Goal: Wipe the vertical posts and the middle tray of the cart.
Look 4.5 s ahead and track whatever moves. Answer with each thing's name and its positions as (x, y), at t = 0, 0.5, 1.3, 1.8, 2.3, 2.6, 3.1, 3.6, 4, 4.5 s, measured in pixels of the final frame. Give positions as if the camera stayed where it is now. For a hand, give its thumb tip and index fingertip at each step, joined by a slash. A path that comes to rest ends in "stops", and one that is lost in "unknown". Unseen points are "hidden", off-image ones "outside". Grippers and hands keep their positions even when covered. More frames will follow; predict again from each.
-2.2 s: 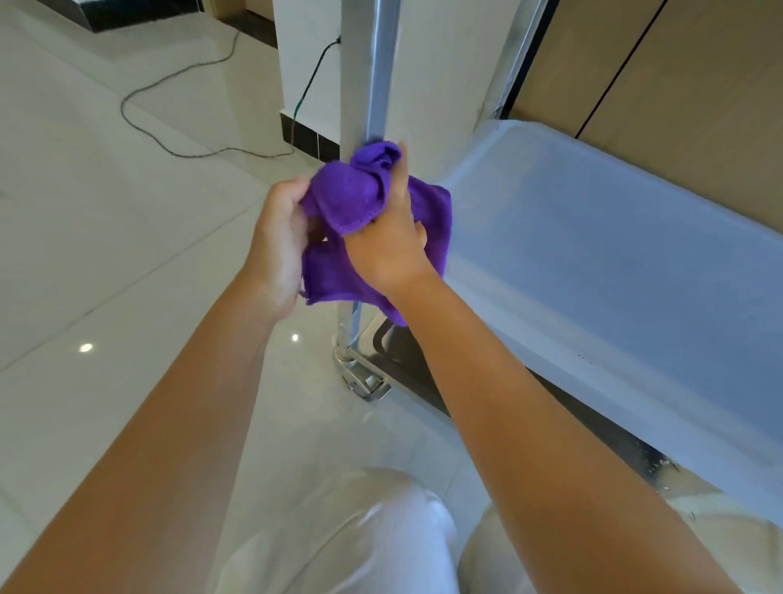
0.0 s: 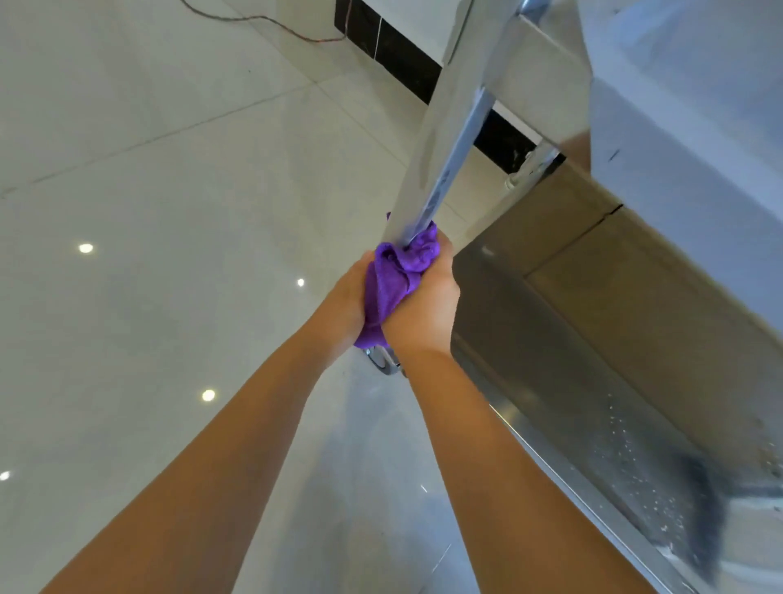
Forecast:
purple cleaning cloth: hidden hidden (432, 201) (439, 240) (534, 286) (448, 328) (462, 305) (486, 359) (469, 309) (615, 462)

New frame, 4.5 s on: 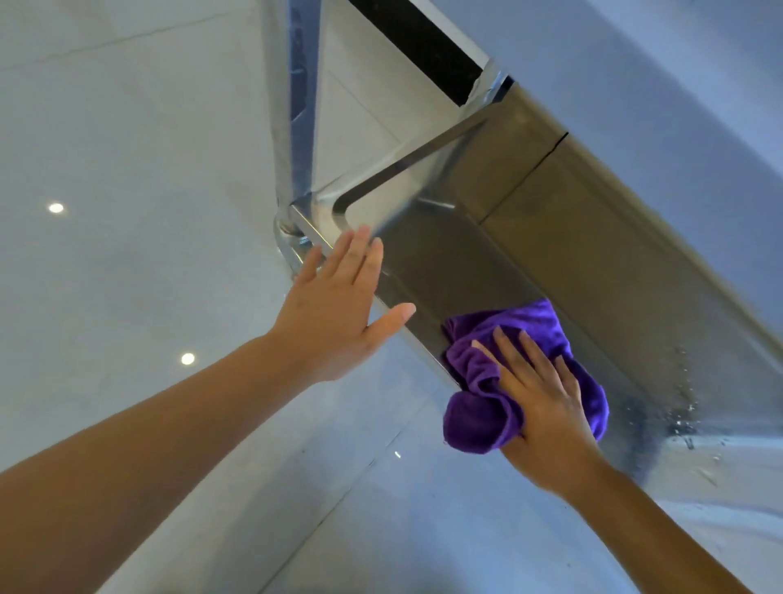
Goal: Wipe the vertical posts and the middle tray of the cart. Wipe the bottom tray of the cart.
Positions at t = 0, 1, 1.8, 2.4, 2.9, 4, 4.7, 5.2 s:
purple cleaning cloth: (514, 370) (452, 229) (461, 141) (534, 403) (580, 328) (592, 431) (654, 386) (663, 379)
left hand: (416, 303)/(379, 232) (433, 300)/(402, 261) (438, 271)/(401, 209) (474, 280)/(397, 212) (578, 348)/(542, 278) (572, 359)/(538, 291) (619, 408)/(627, 366) (606, 410)/(608, 385)
right hand: (469, 420)/(468, 350) (425, 252)/(434, 194) (444, 143)/(454, 138) (511, 424)/(512, 354) (537, 355)/(557, 287) (577, 449)/(589, 385) (618, 393)/(645, 353) unknown

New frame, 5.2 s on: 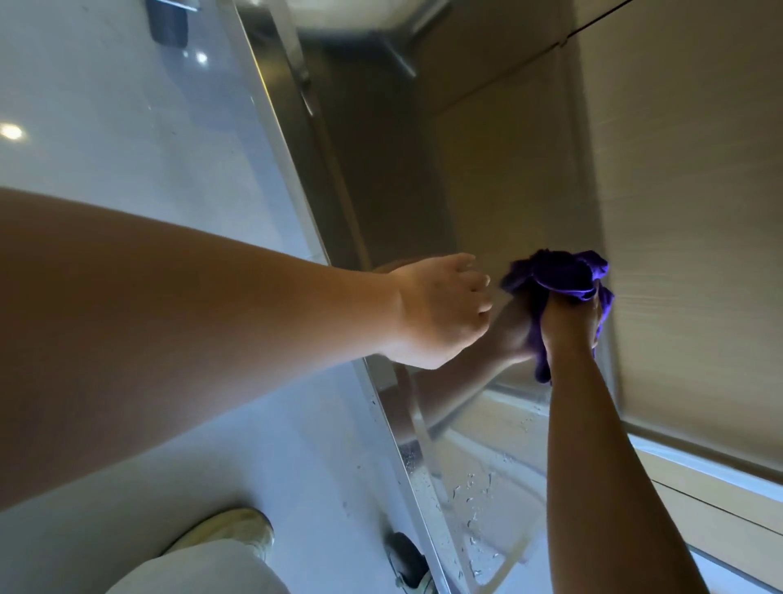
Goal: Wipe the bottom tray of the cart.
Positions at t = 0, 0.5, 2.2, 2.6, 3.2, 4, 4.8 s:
purple cleaning cloth: (527, 327) (536, 325) (384, 422) (421, 516) (377, 377) (340, 217) (420, 502)
left hand: (468, 330)/(481, 310) (451, 342)/(464, 329) (463, 363)/(477, 329) (417, 332)/(469, 328) (368, 214)/(373, 184) (350, 110)/(370, 107) (385, 295)/(407, 233)

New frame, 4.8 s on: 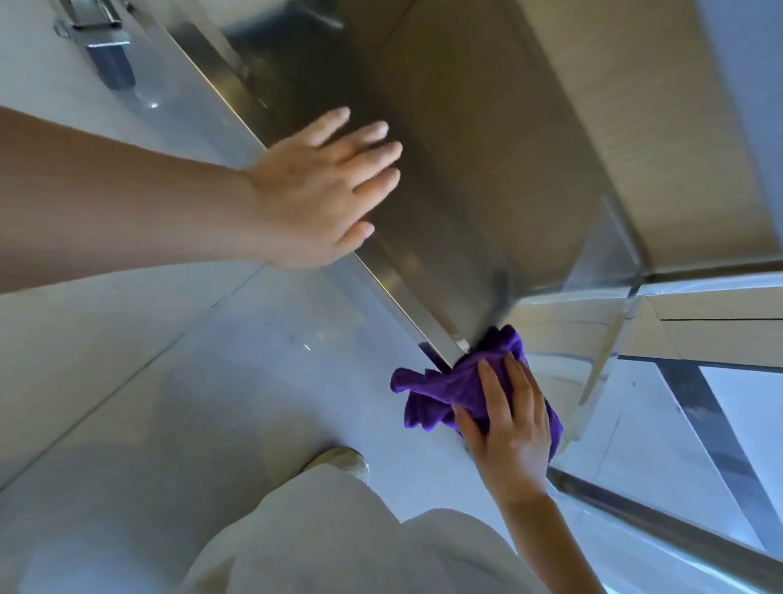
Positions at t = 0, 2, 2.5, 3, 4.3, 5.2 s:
purple cleaning cloth: (471, 389) (606, 262) (544, 303) (477, 359) (383, 252) (488, 392)
left hand: (373, 221)/(376, 166) (490, 354)/(480, 320) (495, 337)/(488, 295) (484, 304)/(491, 296) (229, 198)/(218, 63) (377, 335)/(440, 285)
right hand: (464, 388)/(487, 357) (613, 246)/(622, 258) (557, 296)/(588, 290) (458, 337)/(474, 309) (338, 243)/(403, 212) (471, 416)/(495, 356)

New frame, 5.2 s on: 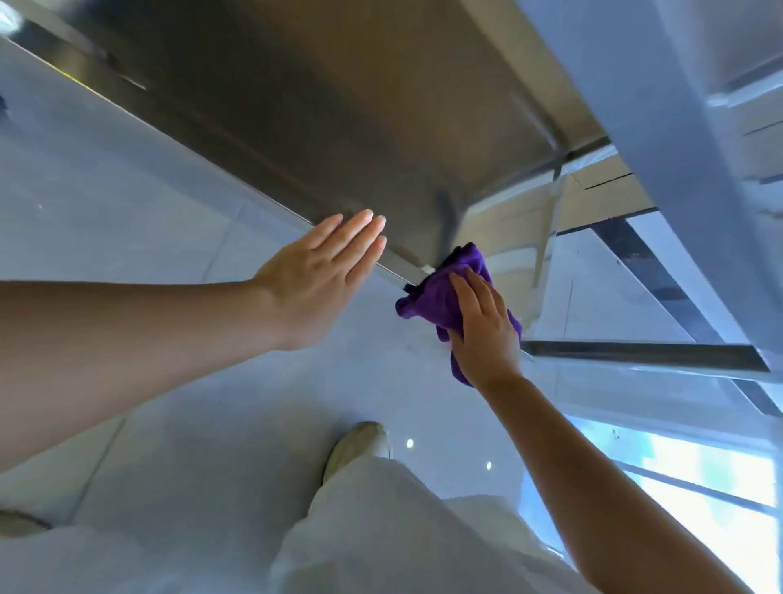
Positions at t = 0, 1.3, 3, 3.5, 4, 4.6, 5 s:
purple cleaning cloth: (455, 304) (758, 390) hidden (546, 373) (499, 324) (470, 264) (466, 277)
left hand: (347, 288)/(386, 226) (689, 403)/(724, 333) (514, 349)/(526, 290) (514, 348)/(527, 289) (418, 302)/(452, 235) (319, 289)/(363, 209) (311, 274)/(350, 190)
right hand: (448, 327)/(453, 271) (746, 382)/(760, 364) unknown

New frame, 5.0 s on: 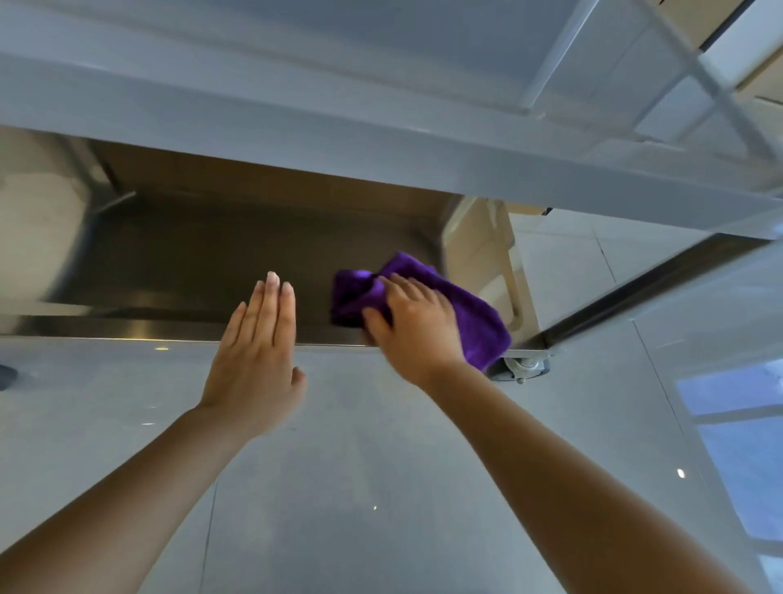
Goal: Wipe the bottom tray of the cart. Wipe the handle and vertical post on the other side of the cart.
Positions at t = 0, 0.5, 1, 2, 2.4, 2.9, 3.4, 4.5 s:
purple cleaning cloth: (422, 309) (518, 385) hidden hidden hidden hidden hidden hidden
left hand: (288, 380)/(280, 294) (466, 337)/(429, 226) unknown
right hand: (369, 300)/(378, 271) (548, 337)/(532, 339) unknown

